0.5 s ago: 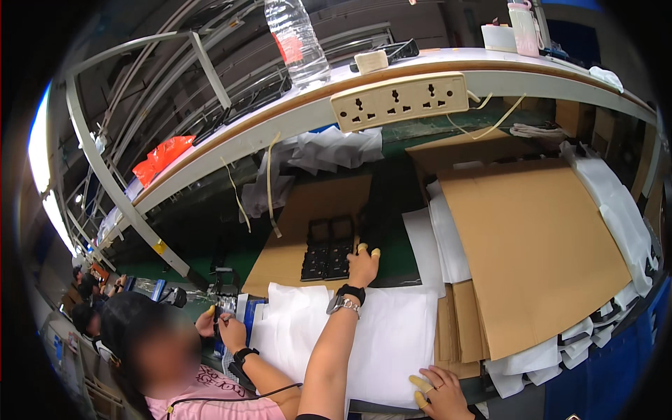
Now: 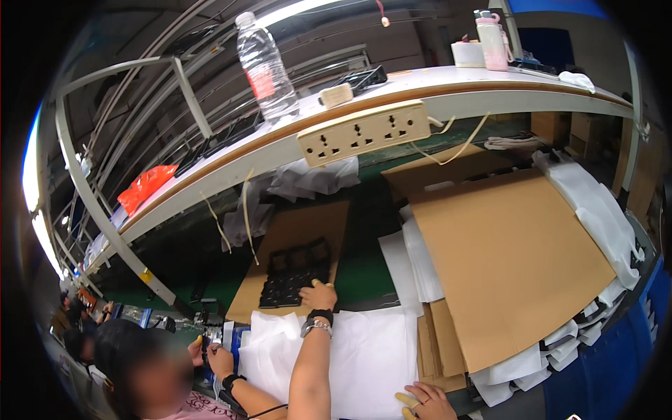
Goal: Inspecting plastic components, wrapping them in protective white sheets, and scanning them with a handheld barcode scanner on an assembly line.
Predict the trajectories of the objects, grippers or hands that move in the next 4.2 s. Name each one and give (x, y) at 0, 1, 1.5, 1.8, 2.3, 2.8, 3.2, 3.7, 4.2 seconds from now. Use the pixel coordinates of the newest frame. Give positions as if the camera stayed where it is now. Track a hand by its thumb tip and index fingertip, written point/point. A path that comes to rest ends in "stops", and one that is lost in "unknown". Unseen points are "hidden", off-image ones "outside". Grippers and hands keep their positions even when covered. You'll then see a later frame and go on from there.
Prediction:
black plastic housing: hidden (622, 248) (622, 248) (622, 248) (621, 261) (531, 302) (360, 339) (400, 359) (377, 361)
white protective sleeve: (609, 239) (609, 239) (609, 239) (609, 239) (613, 260) (499, 318) (341, 341) (347, 356) (347, 356)
left hand: (330, 282)/(313, 281) (348, 308)/(379, 308) (480, 295)/(505, 291) (562, 257)/(565, 234) (592, 266)/(584, 243) (481, 360)/(460, 319) (370, 396)/(344, 379) (403, 402)/(383, 378) (379, 395)/(368, 380)
right hand: (408, 410)/(404, 395) (403, 412)/(402, 396) (398, 411)/(396, 395) (392, 419)/(386, 399) (388, 414)/(381, 398) (408, 417)/(405, 401) (410, 419)/(404, 404) outside/(410, 403) (408, 417)/(409, 401)

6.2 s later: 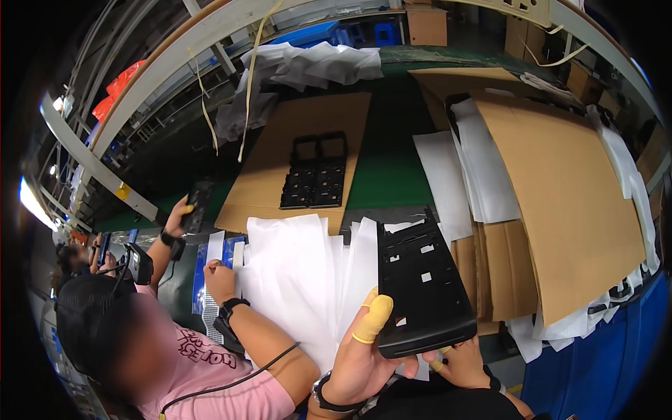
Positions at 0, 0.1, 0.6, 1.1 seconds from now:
black plastic housing: (422, 286) (422, 285) (424, 288) (376, 291)
left hand: (368, 302)/(407, 283) (370, 303)/(406, 283) (386, 305)/(412, 282) (387, 327)/(403, 350)

